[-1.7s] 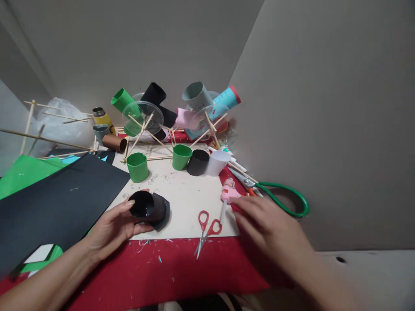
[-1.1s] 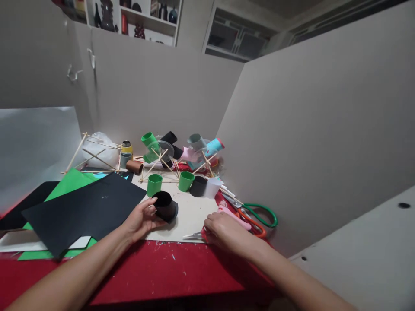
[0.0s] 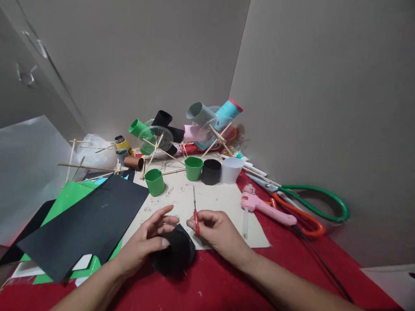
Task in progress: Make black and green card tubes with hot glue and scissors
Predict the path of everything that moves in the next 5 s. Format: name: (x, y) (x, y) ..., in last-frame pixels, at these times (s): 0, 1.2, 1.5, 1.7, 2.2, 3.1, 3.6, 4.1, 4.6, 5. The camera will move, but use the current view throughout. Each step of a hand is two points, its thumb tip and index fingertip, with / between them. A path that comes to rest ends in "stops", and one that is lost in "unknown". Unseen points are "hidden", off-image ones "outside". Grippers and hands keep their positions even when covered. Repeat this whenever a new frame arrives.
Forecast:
black card tube with glued base: (174, 251) (154, 223) (157, 223) (157, 224) (156, 225) (158, 227) (159, 230) (160, 235) (157, 237) (158, 241)
small red-handled scissors: (196, 214) (190, 241) (190, 241) (192, 240) (195, 238) (196, 238) (195, 238) (194, 239) (194, 241) (194, 246)
left hand: (168, 243)/(174, 209) (147, 220)/(151, 195) (150, 223)/(154, 198) (153, 225)/(156, 200) (152, 227)/(158, 202) (156, 230)/(163, 205) (159, 235)/(167, 207) (162, 240)/(169, 209) (161, 240)/(167, 207) (159, 247)/(168, 207)
right hand: (183, 222)/(195, 233) (188, 259)/(208, 252) (188, 258)/(209, 253) (188, 256)/(209, 254) (185, 250)/(213, 252) (189, 247)/(215, 253) (190, 249)/(212, 254) (185, 252)/(213, 254) (193, 255)/(216, 253) (195, 262)/(212, 263)

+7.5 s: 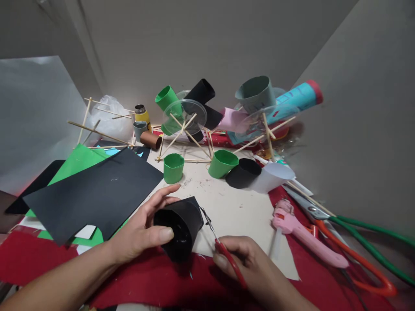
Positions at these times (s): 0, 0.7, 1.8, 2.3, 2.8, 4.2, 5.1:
black card tube with glued base: (178, 227) (182, 232) (180, 237) (177, 250) (178, 249) (180, 230) (183, 241)
small red-handled scissors: (219, 244) (218, 247) (216, 248) (212, 253) (212, 253) (213, 244) (210, 246)
left hand: (172, 230)/(180, 188) (176, 234)/(185, 195) (172, 237)/(188, 196) (174, 261)/(192, 199) (172, 252)/(189, 195) (172, 237)/(183, 186) (177, 259)/(183, 188)
right hand: (204, 257)/(232, 269) (206, 258)/(232, 273) (200, 262)/(232, 277) (202, 269)/(234, 280) (207, 269)/(239, 278) (214, 262)/(233, 278) (215, 266)/(235, 273)

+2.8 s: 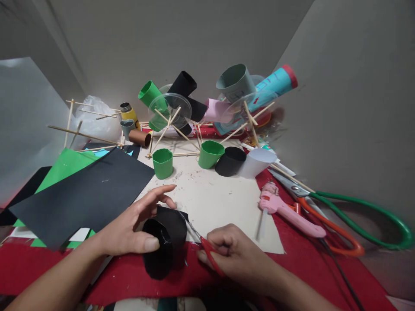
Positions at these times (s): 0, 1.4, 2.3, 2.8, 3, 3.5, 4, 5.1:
black card tube with glued base: (165, 239) (168, 222) (170, 231) (171, 217) (172, 210) (171, 216) (168, 215) (172, 223)
small red-handled scissors: (202, 240) (203, 231) (201, 234) (204, 228) (205, 224) (202, 225) (203, 226) (206, 230)
left hand: (156, 243)/(176, 188) (157, 228)/(170, 180) (162, 248)/(171, 183) (155, 221)/(168, 178) (154, 215)/(166, 179) (158, 229)/(168, 179) (150, 220)/(163, 177) (152, 226)/(170, 183)
right hand: (198, 255)/(227, 260) (205, 249)/(222, 260) (206, 252)/(224, 256) (206, 243)/(226, 252) (203, 237)/(228, 245) (202, 243)/(220, 248) (204, 240)/(228, 247) (196, 250)/(226, 254)

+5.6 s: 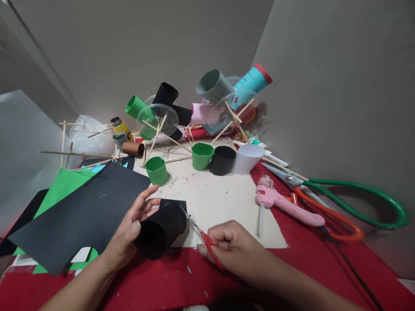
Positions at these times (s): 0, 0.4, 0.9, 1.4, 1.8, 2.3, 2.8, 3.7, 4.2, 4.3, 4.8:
black card tube with glued base: (161, 229) (165, 221) (166, 226) (165, 227) (166, 230) (162, 236) (163, 227) (161, 232) (161, 235) (161, 235) (158, 237)
left hand: (136, 220)/(156, 187) (151, 226)/(159, 191) (152, 230)/(165, 196) (150, 230)/(166, 197) (148, 233)/(167, 198) (147, 244)/(170, 201) (142, 244)/(160, 189) (141, 229)/(157, 187) (142, 228)/(158, 189) (147, 223)/(158, 189) (135, 231)/(159, 188)
right hand: (197, 254)/(226, 258) (193, 242)/(222, 250) (193, 251)/(220, 253) (193, 249)/(220, 256) (195, 247)/(223, 258) (202, 254)/(225, 261) (205, 252)/(223, 259) (200, 254)/(223, 260) (198, 258)/(224, 260) (198, 257)/(224, 260) (198, 260)/(223, 263)

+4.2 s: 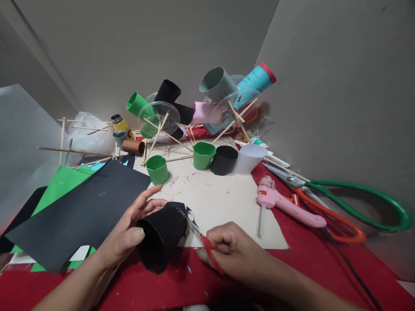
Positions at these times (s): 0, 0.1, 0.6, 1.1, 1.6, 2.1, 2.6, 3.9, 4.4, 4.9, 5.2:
black card tube with glued base: (162, 235) (162, 235) (159, 238) (162, 240) (161, 243) (161, 247) (163, 232) (161, 245) (160, 255) (160, 246) (152, 230)
small red-handled scissors: (202, 238) (202, 238) (202, 239) (201, 239) (202, 242) (201, 241) (203, 233) (201, 241) (200, 246) (204, 235) (221, 211)
black card offcut: hidden hidden hidden hidden hidden hidden hidden (183, 217) (180, 215) (192, 219) (200, 205)
left hand: (143, 228)/(159, 188) (148, 223)/(159, 188) (136, 231)/(160, 187) (138, 237)/(165, 190) (137, 237)/(167, 191) (138, 238)/(168, 192) (150, 234)/(163, 188) (159, 263)/(171, 196) (156, 282)/(174, 202) (153, 269)/(169, 196) (133, 225)/(159, 186)
right hand: (199, 258)/(225, 261) (199, 258)/(226, 261) (199, 261)/(224, 264) (197, 261)/(224, 262) (197, 262)/(224, 264) (198, 260)/(227, 263) (197, 253)/(225, 257) (200, 258)/(226, 259) (199, 264)/(224, 265) (198, 256)/(226, 260) (216, 213)/(224, 245)

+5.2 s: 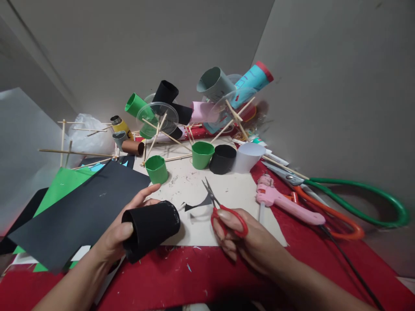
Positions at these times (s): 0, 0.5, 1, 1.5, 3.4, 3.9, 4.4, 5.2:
black card tube with glued base: (150, 229) (153, 226) (167, 242) (159, 216) (157, 227) (157, 227) (168, 219) (196, 205)
small red-handled scissors: (219, 210) (218, 203) (231, 191) (233, 203) (259, 266) (256, 246) (255, 241) (235, 190)
black card offcut: (198, 204) (199, 201) (204, 182) (212, 199) hidden hidden hidden hidden
left hand: (131, 224)/(158, 186) (135, 215)/(160, 188) (169, 284)/(164, 196) (154, 199)/(160, 198) unknown
right hand: (214, 212)/(223, 243) (223, 199)/(224, 232) (238, 186)/(234, 215) (240, 202)/(241, 238) (293, 290)/(252, 298) (294, 282)/(257, 282) (268, 272)/(248, 281) (237, 194)/(211, 197)

